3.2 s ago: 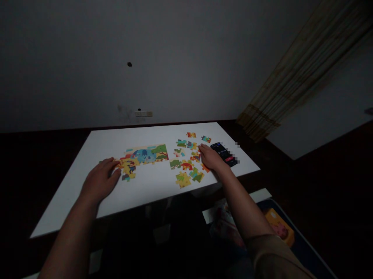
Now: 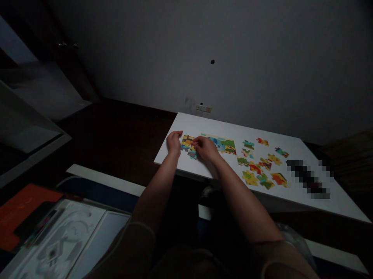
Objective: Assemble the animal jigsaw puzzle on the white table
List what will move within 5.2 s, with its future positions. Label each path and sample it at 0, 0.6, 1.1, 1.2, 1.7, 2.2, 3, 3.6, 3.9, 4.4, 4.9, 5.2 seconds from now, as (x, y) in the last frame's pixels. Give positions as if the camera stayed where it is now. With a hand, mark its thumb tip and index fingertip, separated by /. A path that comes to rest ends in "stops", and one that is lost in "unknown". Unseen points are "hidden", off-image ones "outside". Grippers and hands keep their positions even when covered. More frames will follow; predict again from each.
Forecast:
yellow puzzle piece with green patch: (250, 178) (250, 178) (250, 178) (250, 178) (250, 178) (250, 178) (249, 176) (219, 160) (208, 155) (209, 155) (208, 161) (209, 162)
left hand: (179, 135)/(182, 133) (179, 135)/(183, 133) (191, 149)/(196, 144) (191, 152)/(196, 146) (196, 150)/(197, 146) (201, 150)/(199, 146) stops
right hand: (197, 146)/(192, 143) (200, 147)/(196, 145) (194, 160)/(192, 151) (194, 161)/(192, 151) (207, 174)/(202, 172) (238, 181)/(232, 176) (254, 190)/(251, 179) (226, 168)/(218, 161) (216, 163)/(210, 156) (214, 161)/(210, 157) (211, 167)/(208, 164) (211, 167)/(209, 165)

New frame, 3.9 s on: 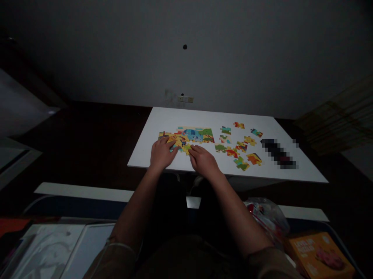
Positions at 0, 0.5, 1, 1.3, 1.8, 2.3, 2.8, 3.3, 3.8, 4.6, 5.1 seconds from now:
yellow puzzle piece with green patch: (186, 149) (187, 149) (186, 155) (187, 155) (187, 156) (188, 157) (192, 157) (201, 157) stops
right hand: (192, 156)/(187, 149) (191, 155)/(187, 150) (188, 161)/(184, 158) (188, 161)/(186, 159) (188, 161)/(186, 157) (190, 162)/(187, 156) (193, 160)/(191, 152) (209, 162)/(206, 157) (250, 169)/(252, 164) (257, 167)/(257, 160) (274, 163)/(269, 161)

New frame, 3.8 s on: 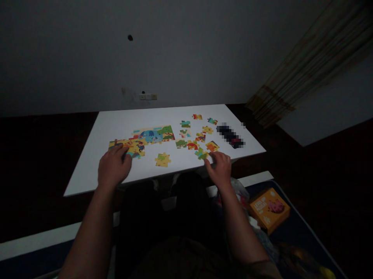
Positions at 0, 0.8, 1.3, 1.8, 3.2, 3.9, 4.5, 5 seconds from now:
right hand: (207, 160)/(209, 154) (212, 156)/(212, 150) (225, 149)/(222, 147) (226, 149)/(223, 147) (222, 148)/(220, 147) (221, 147)/(219, 147) (221, 149)/(218, 148) (221, 150)/(218, 150)

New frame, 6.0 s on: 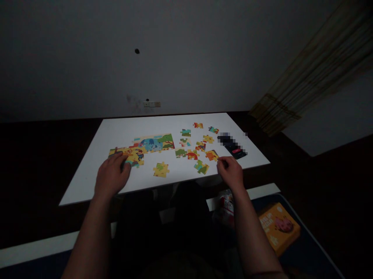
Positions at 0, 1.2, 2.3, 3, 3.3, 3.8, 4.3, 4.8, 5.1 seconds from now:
orange-red and yellow puzzle piece: (192, 155) (192, 156) (186, 156) (160, 156) stops
right hand: (221, 162)/(218, 160) (192, 159)/(191, 152) (185, 156)/(188, 149) (162, 156)/(162, 151) (159, 157)/(160, 155) (162, 158)/(161, 157) (161, 158)/(160, 157) (155, 165)/(154, 159) (155, 165)/(155, 159)

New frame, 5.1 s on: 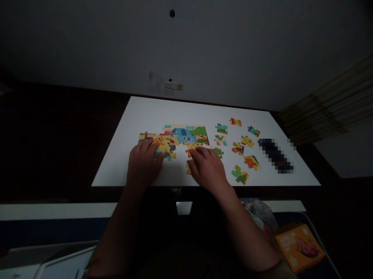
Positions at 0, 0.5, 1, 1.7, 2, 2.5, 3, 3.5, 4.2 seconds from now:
right hand: (191, 161)/(190, 153) (192, 152)/(196, 143) (192, 151)/(194, 148) (191, 151)/(196, 144) (192, 151)/(197, 147) (192, 151)/(196, 149) (191, 152)/(196, 153) (191, 151)/(195, 152) (241, 153)/(241, 143)

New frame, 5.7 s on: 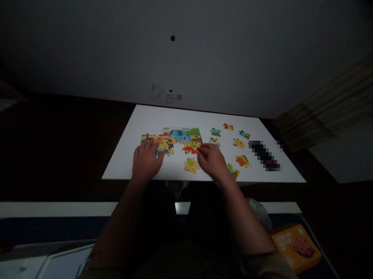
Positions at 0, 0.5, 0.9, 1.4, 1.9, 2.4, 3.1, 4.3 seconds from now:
green treetop puzzle piece: hidden hidden hidden (214, 152) (217, 153) (210, 151) (155, 130) (174, 141)
right hand: (201, 152)/(196, 149) (199, 153)/(197, 150) (213, 152)/(207, 146) (216, 156)/(217, 146) (219, 157)/(218, 147) (215, 151)/(213, 144) (160, 128)/(157, 126) (177, 137)/(175, 135)

